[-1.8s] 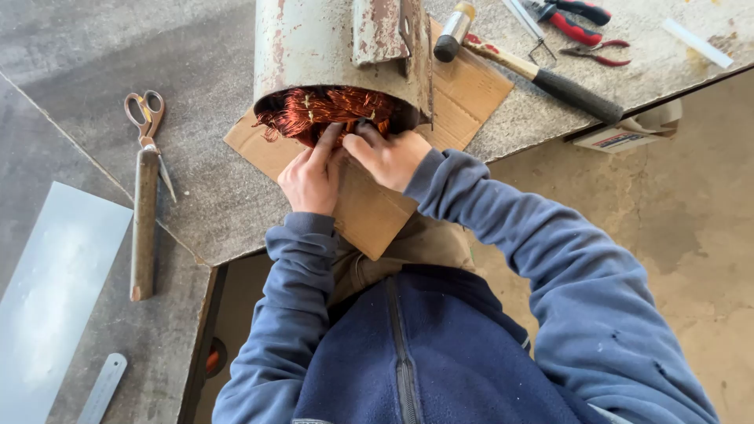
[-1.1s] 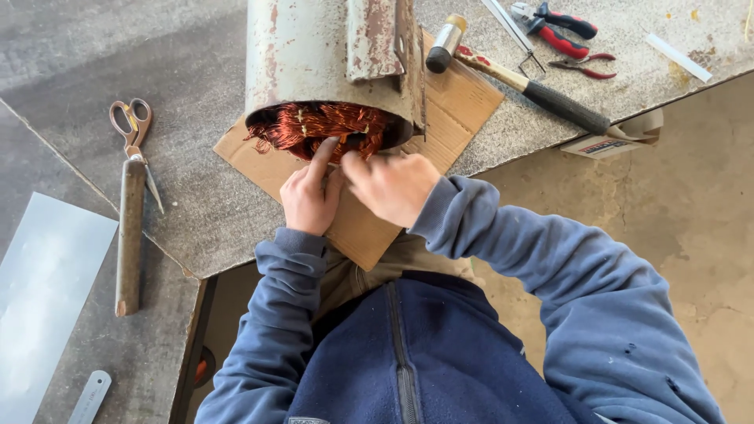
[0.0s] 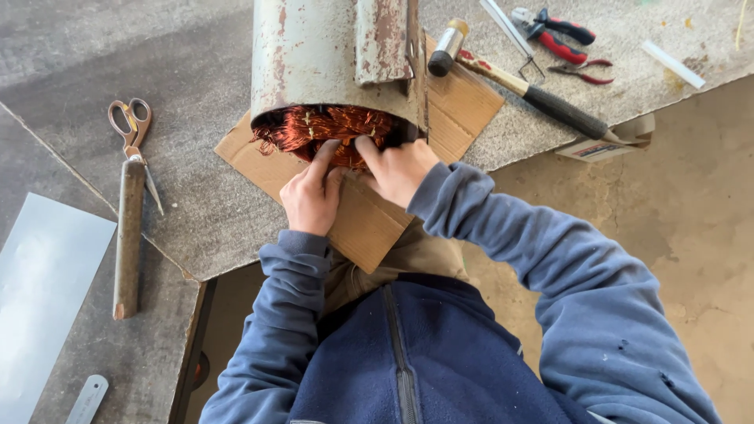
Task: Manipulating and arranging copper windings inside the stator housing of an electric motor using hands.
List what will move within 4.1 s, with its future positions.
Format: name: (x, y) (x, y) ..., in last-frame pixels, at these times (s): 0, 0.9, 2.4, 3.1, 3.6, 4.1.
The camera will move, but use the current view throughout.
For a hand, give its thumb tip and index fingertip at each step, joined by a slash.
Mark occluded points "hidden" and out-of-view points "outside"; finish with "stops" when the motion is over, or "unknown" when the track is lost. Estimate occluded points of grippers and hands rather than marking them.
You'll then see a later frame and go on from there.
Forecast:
rusty grey stator housing with copper windings: (337, 71) (340, 72) (341, 74) (342, 65) (351, 63) (343, 65)
right hand: (360, 179)/(364, 143) (360, 184)/(362, 140) (368, 170)/(358, 141) (362, 170)/(355, 142) (367, 171)/(362, 149) (366, 197)/(361, 145)

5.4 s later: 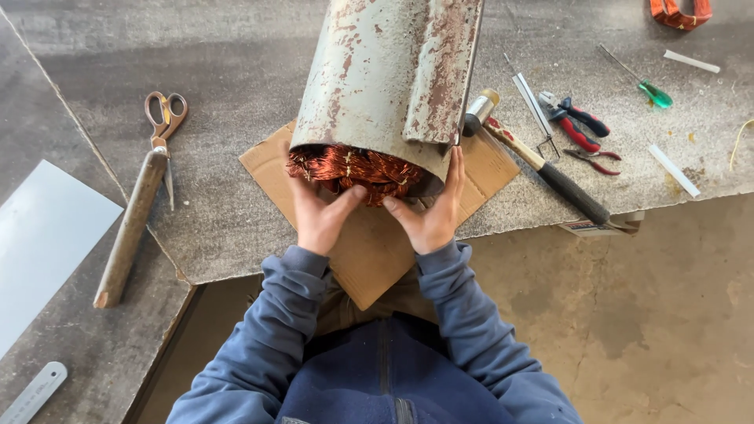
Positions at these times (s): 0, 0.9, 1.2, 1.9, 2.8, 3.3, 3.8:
rusty grey stator housing with copper windings: (384, 90) (390, 81) (387, 87) (387, 81) (392, 88) (385, 108) (369, 108)
brown cardboard sheet: (371, 218) (371, 218) (371, 218) (371, 218) (369, 221) (377, 227) (360, 232)
soft-faced mallet with black grip: (536, 161) (536, 161) (536, 161) (536, 161) (558, 183) (586, 175) (592, 181)
left hand: (362, 188)/(285, 141) (370, 191)/(314, 160) (371, 188)/(312, 152) (362, 189)/(317, 152) (324, 152)/(293, 118) (298, 115)/(292, 104) (266, 63)/(265, 63)
right hand: (385, 199)/(460, 150) (385, 197)/(462, 152) (382, 197)/(460, 148) (484, 54)/(482, 42) (471, 136)/(504, 100) (514, 144)/(548, 117) (474, 104)/(472, 87)

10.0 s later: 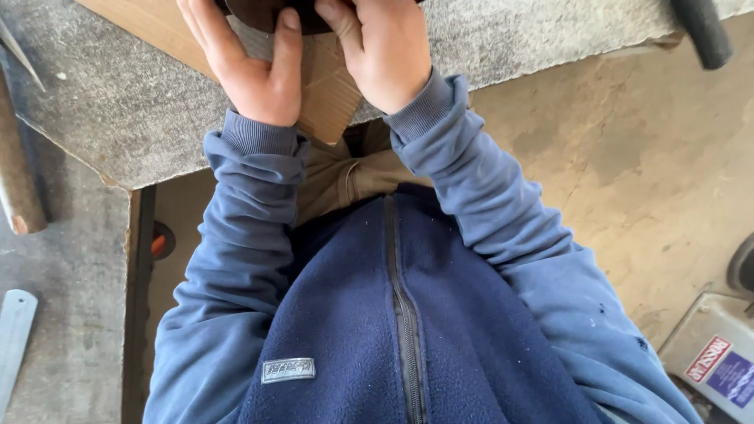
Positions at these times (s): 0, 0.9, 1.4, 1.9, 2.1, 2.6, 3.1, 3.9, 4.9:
rusty grey stator housing with copper windings: (289, 12) (271, 20) (257, 54) (308, 1) outside outside outside outside outside
left hand: (289, 15)/outside (339, 129)/(333, 101) (344, 127)/(347, 107) (312, 106)/(339, 126) (301, 82)/(331, 83) (294, 79)/(326, 29) (338, 78)/(332, 25) (318, 73)/(311, 30) (345, 74)/(282, 17)
right hand: (325, 3)/outside (370, 72)/(364, 27) (352, 77)/(347, 72) (322, 97)/(322, 126) (314, 41)/(315, 1) (313, 39)/(327, 26) (311, 35)/outside (330, 43)/outside (330, 42)/outside

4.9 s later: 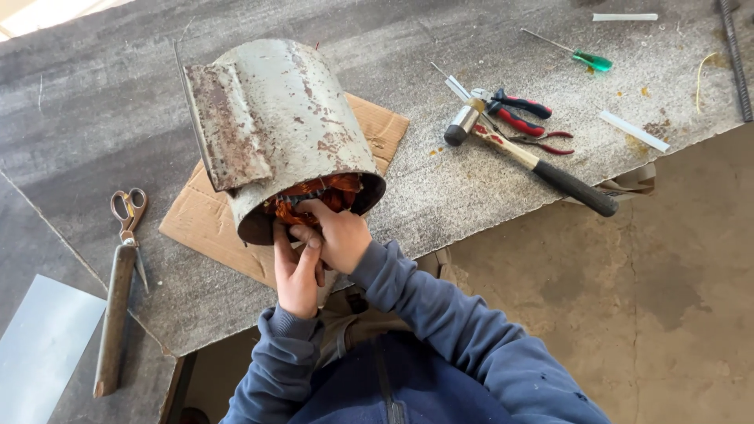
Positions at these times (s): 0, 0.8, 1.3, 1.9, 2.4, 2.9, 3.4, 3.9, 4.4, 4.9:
rusty grey stator housing with copper windings: (283, 139) (291, 133) (289, 134) (294, 128) (295, 129) (292, 123) (283, 127) (284, 123) (291, 133) (288, 133)
left hand: (313, 242)/(280, 216) (308, 243)/(283, 216) (309, 251)/(282, 213) (316, 230)/(274, 208) (315, 239)/(280, 213) (297, 225)/(286, 206) (299, 226)/(287, 206) (301, 219)/(298, 204) (306, 232)/(296, 201) (312, 220)/(277, 205)

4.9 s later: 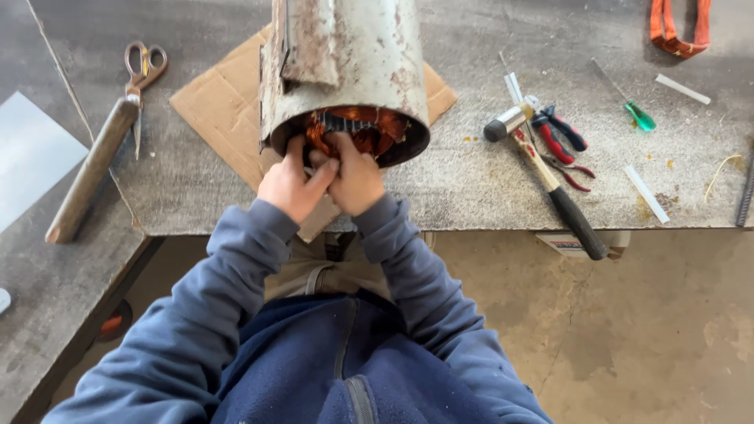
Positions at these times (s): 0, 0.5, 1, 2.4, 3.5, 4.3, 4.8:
rusty grey stator housing with copper windings: (345, 68) (349, 121) (352, 139) (284, 155) (325, 150) (358, 123) (364, 120)
left hand: (332, 166)/(300, 137) (332, 157)/(315, 138) (333, 160)/(313, 135) (300, 185)/(305, 199) (310, 190)/(283, 154) (315, 157)/(308, 134) (306, 157)/(304, 132)
right hand: (313, 155)/(326, 133) (321, 144)/(328, 137) (330, 153)/(336, 137) (397, 203)/(394, 193) (318, 197)/(318, 158) (330, 166)/(332, 140) (319, 144)/(314, 128)

